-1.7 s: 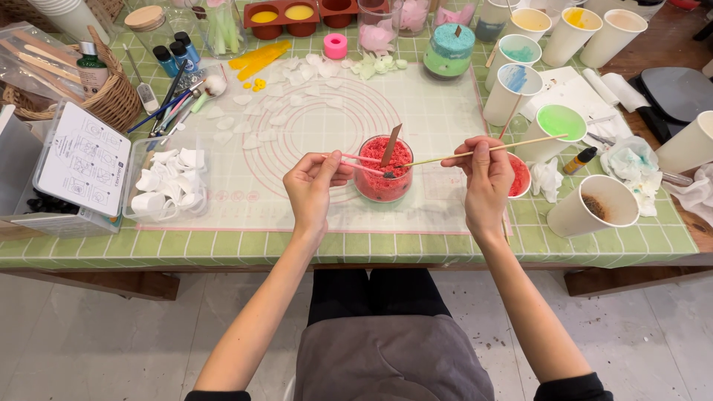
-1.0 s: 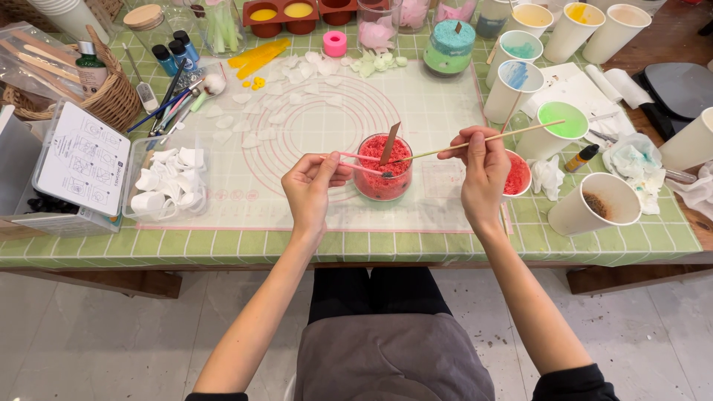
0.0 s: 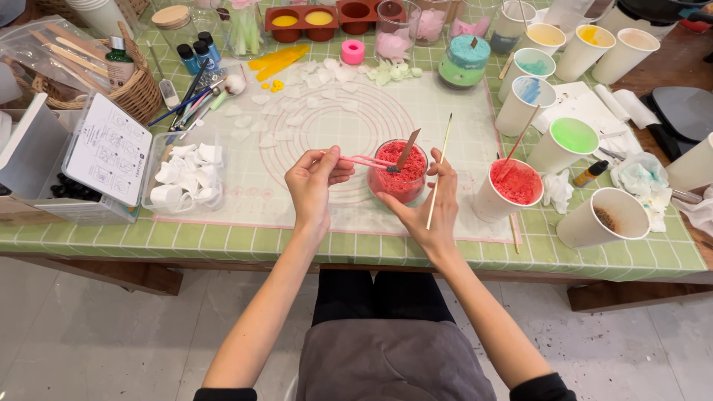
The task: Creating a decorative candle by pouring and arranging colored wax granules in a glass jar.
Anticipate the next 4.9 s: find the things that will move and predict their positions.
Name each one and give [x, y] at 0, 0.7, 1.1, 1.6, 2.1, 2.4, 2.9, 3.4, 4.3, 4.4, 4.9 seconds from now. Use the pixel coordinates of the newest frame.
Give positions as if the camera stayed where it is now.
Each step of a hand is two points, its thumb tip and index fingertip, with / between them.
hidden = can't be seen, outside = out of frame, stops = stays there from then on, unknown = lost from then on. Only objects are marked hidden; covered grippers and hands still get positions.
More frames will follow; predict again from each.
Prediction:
long wooden skewer: [439, 172] [451, 154] [455, 154] [539, 145] [510, 146] [496, 151] [494, 153] [492, 148] [477, 142] [475, 142] [468, 129]
small pink spoon with dark-stained tip: [368, 164] [379, 162] [379, 162] [381, 162] [383, 165] stops
left hand: [333, 149]/[337, 154] [348, 148]/[352, 153] [349, 148]/[353, 152] [353, 144]/[355, 151] [359, 145]/[359, 154] [359, 145]/[357, 154] [362, 148]/[362, 157] stops
right hand: [382, 195]/[430, 166] [403, 192]/[440, 153] [423, 176]/[443, 153] [541, 139]/[510, 135] [503, 141]/[485, 152] [494, 146]/[476, 157] [495, 147]/[478, 159] [492, 142]/[475, 156] [482, 131]/[465, 148] [478, 130]/[463, 147] [466, 120]/[455, 139]

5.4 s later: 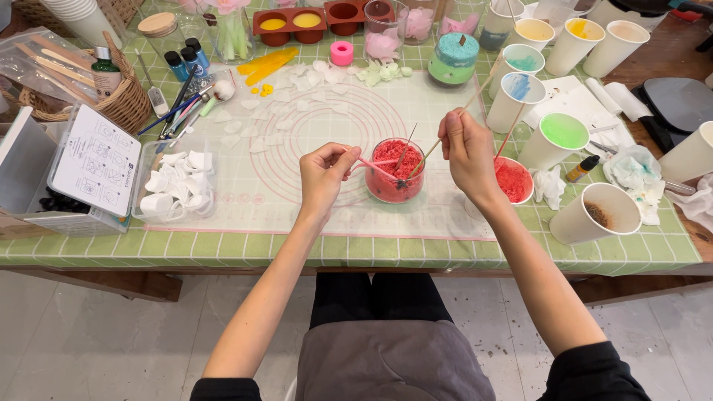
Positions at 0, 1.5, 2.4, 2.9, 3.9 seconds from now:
long wooden skewer: [455, 120] [477, 122] outside outside [359, 112]
small pink spoon with dark-stained tip: [377, 169] [366, 154] [596, 163] [594, 174] [590, 194]
left hand: [358, 149]/[356, 156] [337, 137]/[338, 149] [569, 140]/[561, 153] [701, 216]/[683, 160] [348, 88]/[356, 111]
right hand: [450, 113]/[444, 137] [474, 112]/[462, 132] outside outside/[695, 193] [383, 201]/[432, 138]

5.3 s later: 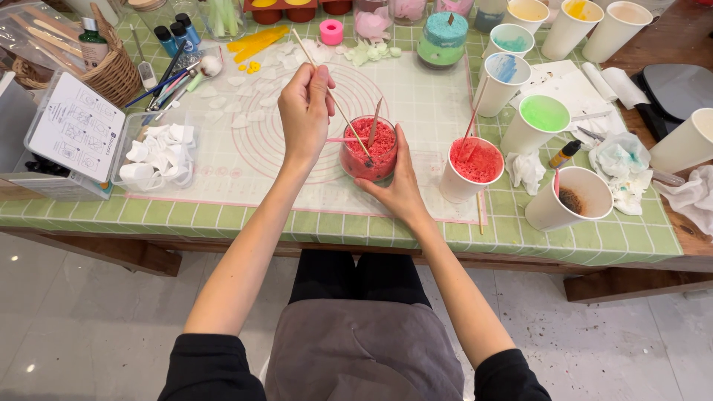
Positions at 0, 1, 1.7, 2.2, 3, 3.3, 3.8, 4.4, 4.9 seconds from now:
long wooden skewer: [331, 94] [329, 95] [330, 95] [333, 97] [341, 94] [351, 95] [362, 95] stops
left hand: [323, 67]/[329, 91] [319, 67]/[326, 91] [321, 68]/[326, 92] [325, 69]/[328, 93] [334, 65]/[340, 89] [349, 65]/[350, 91] [364, 68]/[361, 89] stops

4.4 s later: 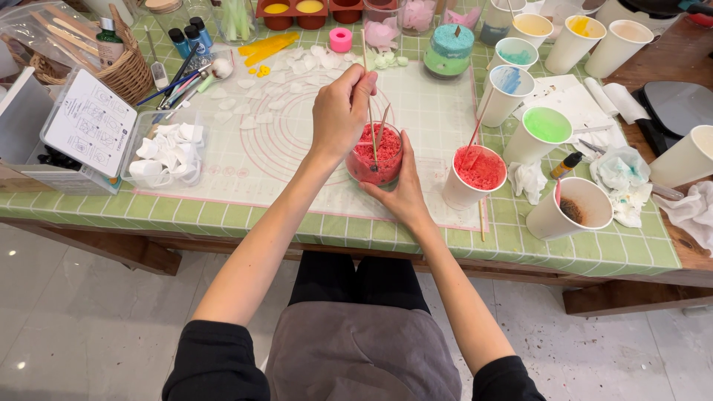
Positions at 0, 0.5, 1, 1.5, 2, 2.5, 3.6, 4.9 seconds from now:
long wooden skewer: [370, 98] [369, 98] [370, 99] [351, 69] [606, 164] [587, 159] stops
left hand: [372, 72]/[368, 92] [372, 72]/[367, 92] [372, 71]/[368, 90] [318, 46]/[342, 69] [620, 151]/[609, 158] [493, 139]/[476, 122] [354, 121]/[361, 120] [367, 114]/[369, 123]

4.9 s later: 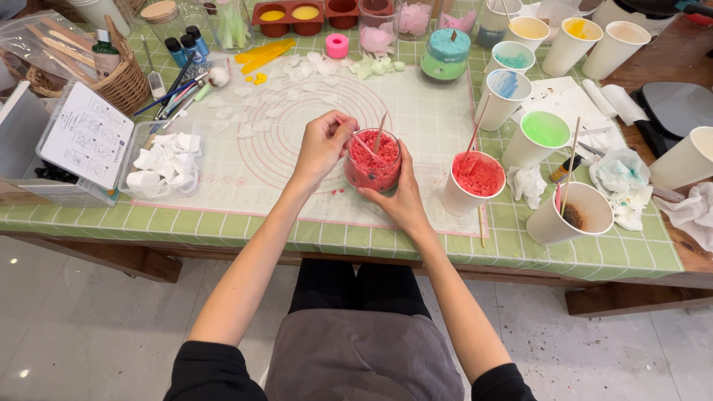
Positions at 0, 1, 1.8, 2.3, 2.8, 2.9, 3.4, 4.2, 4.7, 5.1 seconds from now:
left hand: [353, 121]/[356, 130] [335, 142]/[336, 140] [351, 94]/[355, 118] [371, 99]/[366, 124] [365, 97]/[363, 123] [361, 96]/[361, 122] [352, 95]/[353, 122] [349, 93]/[352, 120] [342, 94]/[345, 119] [340, 90]/[344, 115]

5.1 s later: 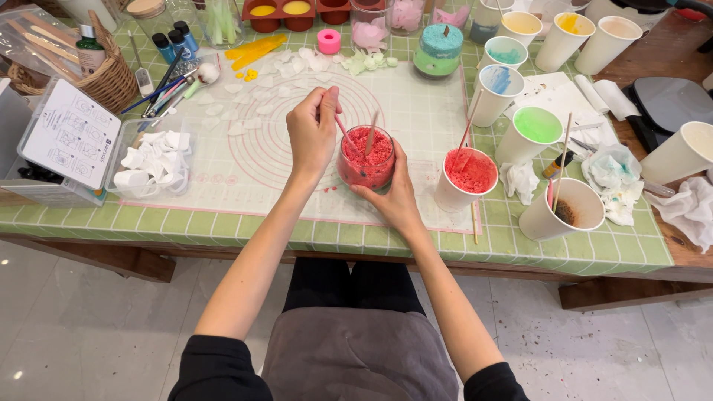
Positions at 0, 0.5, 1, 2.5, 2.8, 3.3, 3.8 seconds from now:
small pink spoon: [345, 133] [347, 136] [349, 138] [368, 150] [371, 149] [355, 135] [358, 141]
left hand: [333, 88]/[337, 113] [351, 91]/[344, 114] [341, 97]/[343, 121] [367, 113]/[366, 127] [374, 107]/[371, 124] [338, 97]/[343, 117] [346, 109]/[347, 123]

